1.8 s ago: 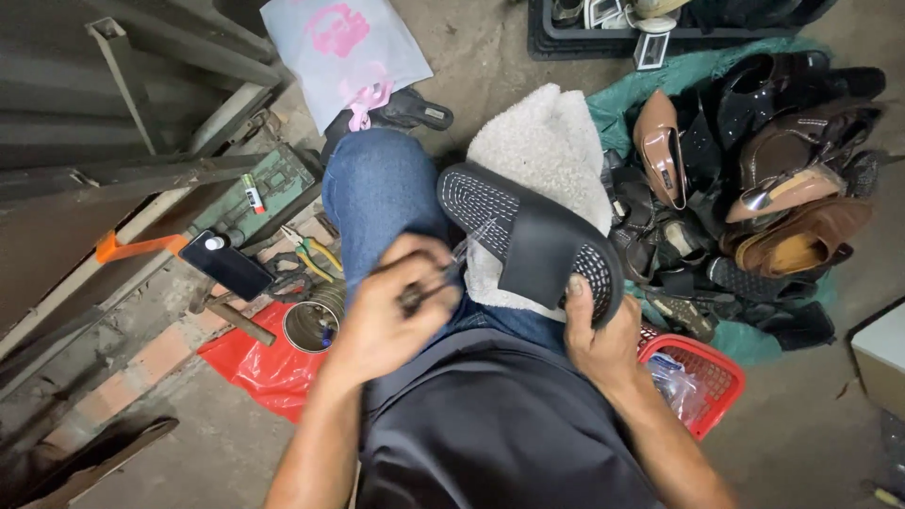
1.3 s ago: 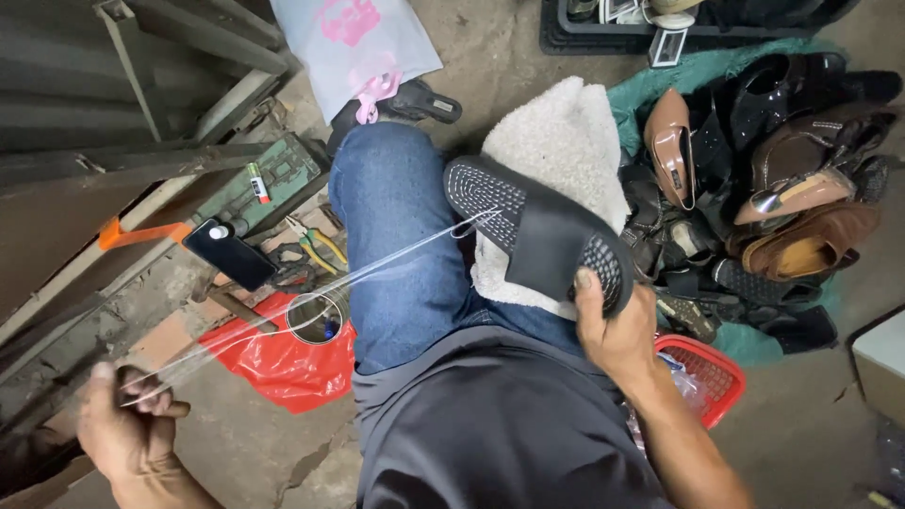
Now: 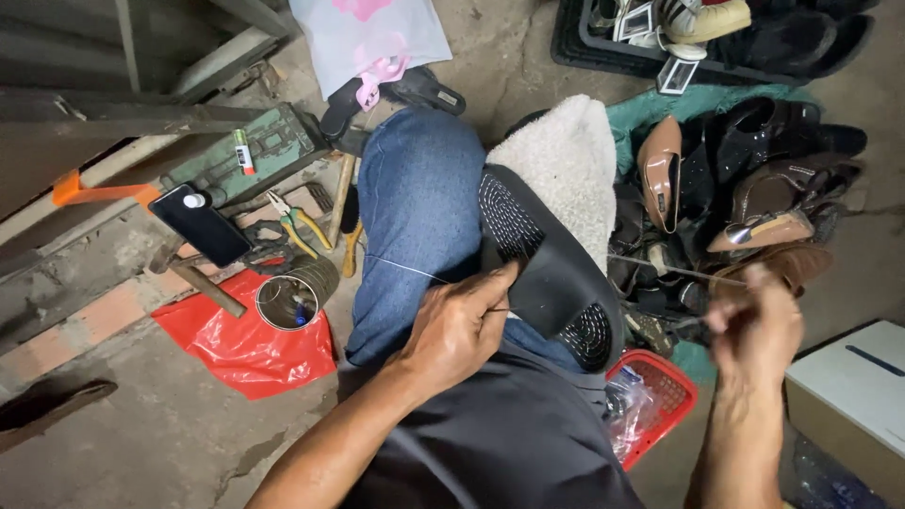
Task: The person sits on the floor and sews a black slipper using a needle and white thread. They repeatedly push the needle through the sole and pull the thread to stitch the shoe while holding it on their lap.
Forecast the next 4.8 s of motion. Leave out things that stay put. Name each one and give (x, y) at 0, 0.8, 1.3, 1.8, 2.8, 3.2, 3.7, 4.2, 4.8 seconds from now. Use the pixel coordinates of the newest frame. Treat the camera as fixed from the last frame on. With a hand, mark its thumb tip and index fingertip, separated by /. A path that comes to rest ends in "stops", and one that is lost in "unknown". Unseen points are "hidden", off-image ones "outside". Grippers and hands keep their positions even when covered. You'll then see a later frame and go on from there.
black slipper with white stitching: (552, 269) (587, 264) (588, 265) (584, 266) (491, 284) (480, 282) (491, 284) (491, 284) (398, 276)
sewing awl needle with handle: (488, 310) (503, 259) (553, 264) (548, 264) (462, 242) (447, 249) (458, 252) (458, 253) (414, 271)
white thread: (636, 262) (520, 251) (455, 258) (450, 258) (531, 291) (528, 250) (533, 256) (530, 247) (519, 260)
left hand: (495, 304)/(513, 263) (481, 285)/(498, 252) (512, 302)/(549, 263) (507, 302)/(541, 262) (456, 258)/(456, 259) (461, 259)/(465, 254) (483, 231)/(458, 268) (484, 236)/(461, 269) (350, 267)/(341, 281)
right hand: (758, 273)/(752, 282) (654, 311)/(641, 309) (657, 305)/(649, 307) (651, 310)/(643, 310) (525, 417)/(537, 326) (543, 282)/(546, 267) (545, 281)/(548, 282) (538, 258)/(528, 244) (550, 270)/(540, 245)

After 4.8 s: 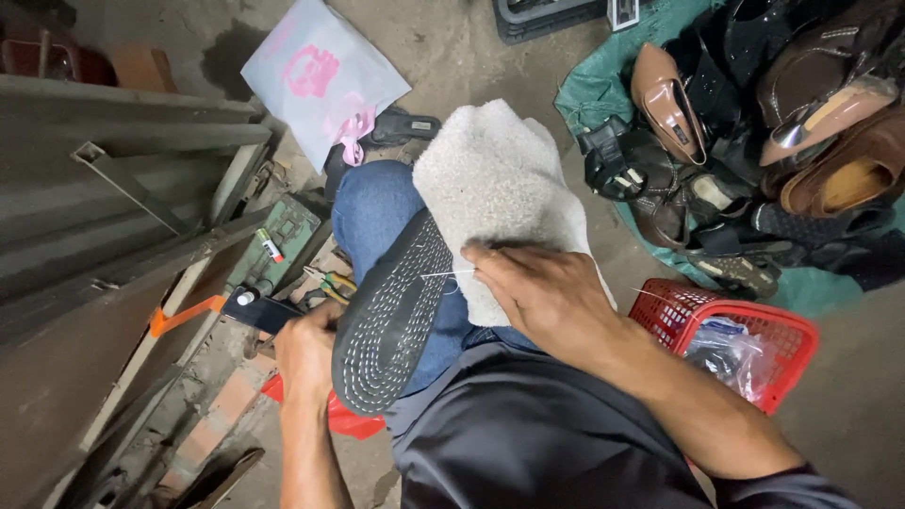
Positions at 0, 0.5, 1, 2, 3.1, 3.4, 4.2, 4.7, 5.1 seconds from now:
black slipper with white stitching: (394, 311) (440, 304) (510, 268) (536, 245) (528, 246) (493, 249) (487, 253) (491, 264) (554, 220)
sewing awl needle with handle: (381, 312) (373, 327) (436, 292) (442, 266) (355, 349) (134, 498) (429, 313) (439, 316) (421, 271)
white thread: (448, 273) (480, 311) (453, 275) (466, 246) (416, 289) (303, 355) (392, 305) (373, 307) (437, 254)
left hand: (347, 322)/(346, 335) (410, 336)/(379, 323) (492, 308)/(435, 290) (469, 253)/(458, 264) (342, 372)/(325, 390) (70, 503)/outside (439, 308)/(448, 284) (446, 302)/(458, 273) (416, 303)/(415, 273)
right hand: (482, 270)/(464, 250) (514, 310)/(489, 311) (548, 307)/(547, 250) (602, 263)/(606, 289) (592, 285)/(583, 273) (542, 290)/(535, 254) (507, 314)/(534, 302) (615, 240)/(600, 241) (636, 233)/(612, 259)

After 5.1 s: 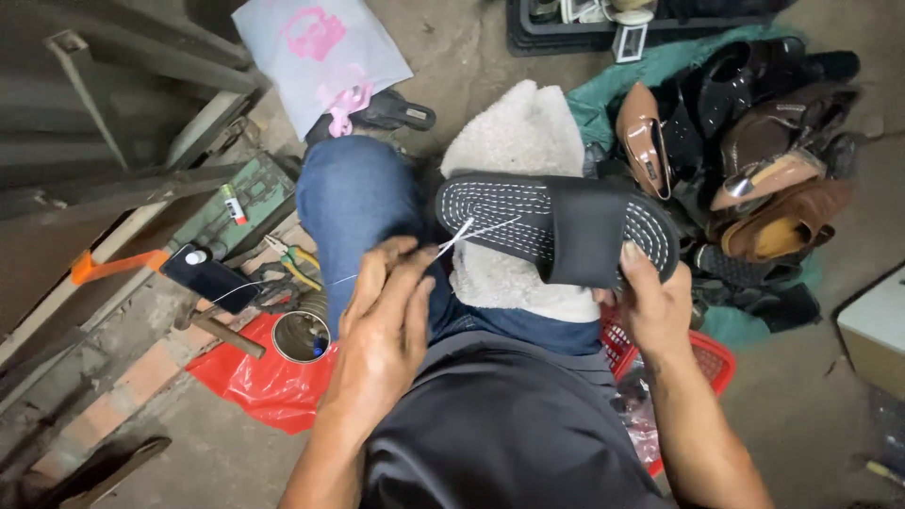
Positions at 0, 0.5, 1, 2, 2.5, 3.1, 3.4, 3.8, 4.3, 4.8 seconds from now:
black slipper with white stitching: (557, 228) (549, 232) (547, 235) (423, 288) (436, 283) (413, 297) (342, 295) (409, 295) (530, 245) (534, 239)
sewing awl needle with handle: (437, 253) (500, 247) (496, 247) (381, 266) (391, 265) (364, 286) (353, 295) (339, 306) (431, 277) (472, 266)
white thread: (455, 238) (390, 262) (385, 264) (462, 244) (480, 246) (472, 256) (446, 264) (500, 311) (465, 248) (471, 232)
left hand: (427, 285)/(431, 254) (475, 291)/(495, 248) (471, 293)/(492, 247) (381, 275)/(396, 266) (409, 263)/(406, 263) (408, 273)/(407, 283) (311, 307)/(313, 313) (362, 304)/(352, 292) (475, 279)/(440, 256) (485, 240)/(490, 241)
right hand: (633, 249)/(607, 271) (624, 257)/(605, 269) (617, 263)/(606, 281) (504, 345)/(516, 321) (517, 305)/(500, 298) (498, 274)/(473, 235) (488, 280)/(464, 253) (531, 312)/(510, 327) (594, 263)/(576, 251) (603, 251)/(594, 277)

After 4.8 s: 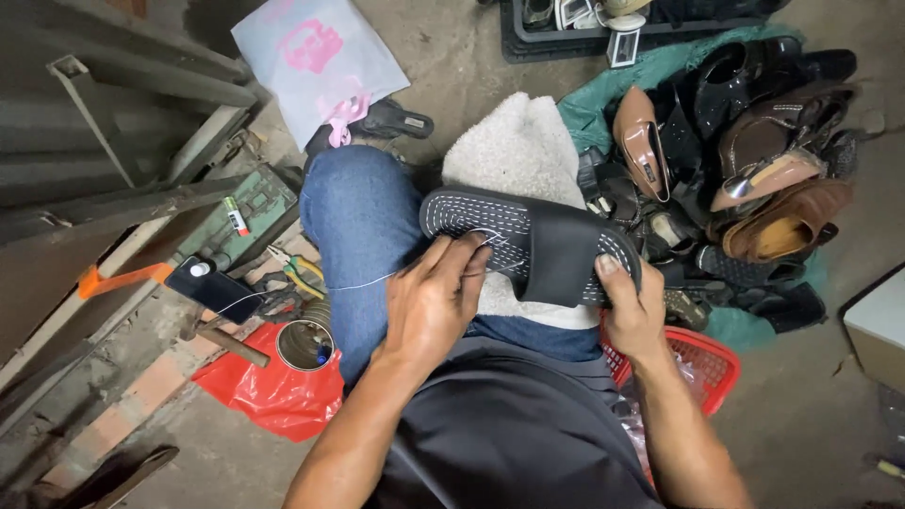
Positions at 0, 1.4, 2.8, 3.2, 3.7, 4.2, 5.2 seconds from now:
black slipper with white stitching: (532, 247) (498, 244) (541, 244) (538, 245) (535, 248) (494, 271) (430, 291)
sewing awl needle with handle: (468, 276) (445, 298) (487, 270) (502, 265) (499, 265) (441, 261) (372, 295)
white thread: (467, 242) (444, 252) (409, 280) (405, 282) (404, 282) (448, 256) (471, 271)
left hand: (481, 250)/(486, 251) (429, 299)/(422, 253) (467, 314)/(479, 279) (478, 309)/(497, 269) (473, 309)/(491, 269) (433, 296)/(454, 272) (388, 293)/(401, 281)
right hand: (601, 261)/(592, 286) (546, 285)/(541, 275) (615, 272)/(601, 278) (614, 275)/(599, 281) (609, 274)/(597, 283) (526, 332)/(532, 284) (498, 300)/(496, 291)

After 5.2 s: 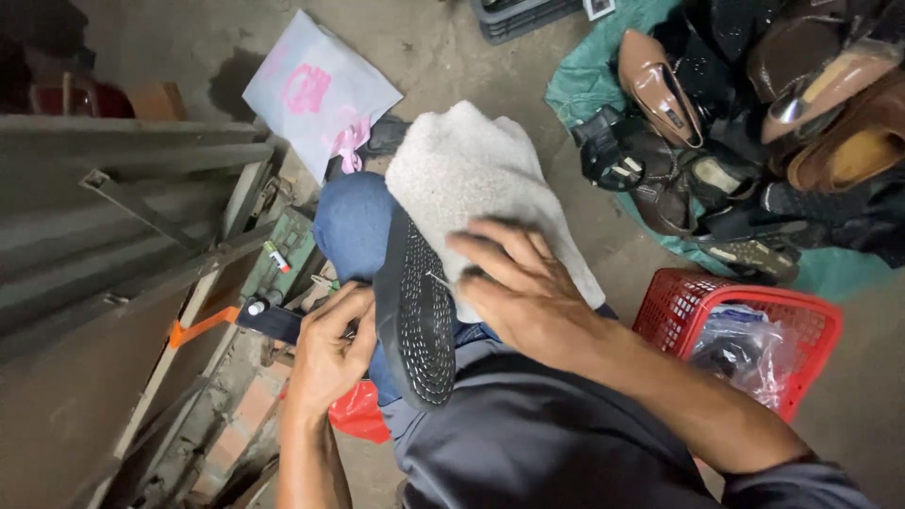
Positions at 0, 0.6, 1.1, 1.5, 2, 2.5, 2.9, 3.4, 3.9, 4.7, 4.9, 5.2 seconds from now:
black slipper with white stitching: (416, 304) (430, 305) (393, 320) (419, 312) (488, 253) (528, 229) (521, 234) (516, 238) stops
sewing awl needle with handle: (361, 320) (377, 317) (326, 363) (358, 353) (417, 301) (452, 302) (491, 285) (476, 282) (479, 271) (443, 270) (483, 272) (493, 266)
white thread: (440, 280) (447, 290) (425, 301) (455, 334) (435, 278) (430, 280) (394, 291) (366, 304) (457, 251) (455, 254) (470, 245) (475, 244)
left hand: (375, 314)/(386, 301) (395, 327)/(398, 305) (341, 357)/(333, 368) (387, 348)/(367, 346) (463, 309)/(415, 284) (465, 317)/(481, 314) (461, 269)/(467, 225) (478, 266)/(475, 246) (466, 252)/(457, 270) (454, 252)/(456, 254) (458, 267)/(470, 250) (464, 261)/(467, 260)
right hand: (472, 302)/(470, 294) (464, 297)/(432, 266) (454, 311)/(435, 296) (476, 325)/(452, 343) (546, 282)/(534, 252) (603, 229)/(599, 228) (591, 231)/(593, 262) (588, 230)/(595, 265) (587, 235)/(599, 271) (587, 239)/(602, 274) stops

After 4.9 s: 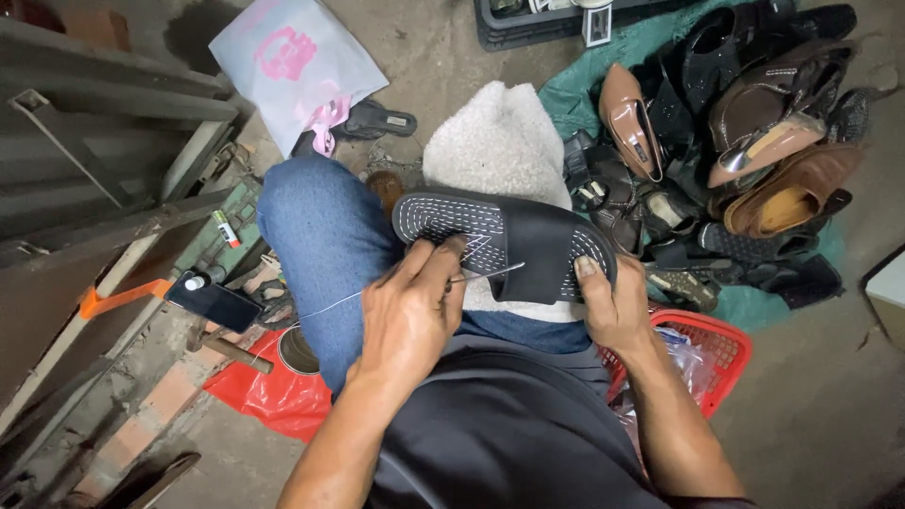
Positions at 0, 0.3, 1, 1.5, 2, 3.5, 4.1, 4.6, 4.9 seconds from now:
black slipper with white stitching: (505, 245) (508, 244) (530, 207) (503, 207) (466, 235) (517, 221) (517, 226) (516, 228) (491, 242)
sewing awl needle with handle: (481, 276) (489, 271) (218, 429) (215, 384) (405, 295) (479, 250) (480, 248) (479, 247) (403, 253)
white thread: (471, 246) (473, 246) (371, 304) (389, 261) (404, 250) (398, 265) (396, 269) (383, 270) (419, 249)
left hand: (455, 267)/(470, 251) (459, 262)/(462, 262) (234, 428)/(237, 419) (209, 394)/(209, 381) (420, 288)/(433, 270) (457, 305)/(471, 263) (459, 301)/(472, 257) (456, 293)/(472, 259) (410, 292)/(430, 262)
right hand: (584, 257)/(590, 294) (587, 259)/(591, 294) (607, 245)/(605, 265) (573, 242)/(581, 268) (512, 275)/(532, 298) (593, 235)/(584, 248) (594, 240)/(588, 251) (589, 241)/(581, 249) (544, 284)/(538, 261)

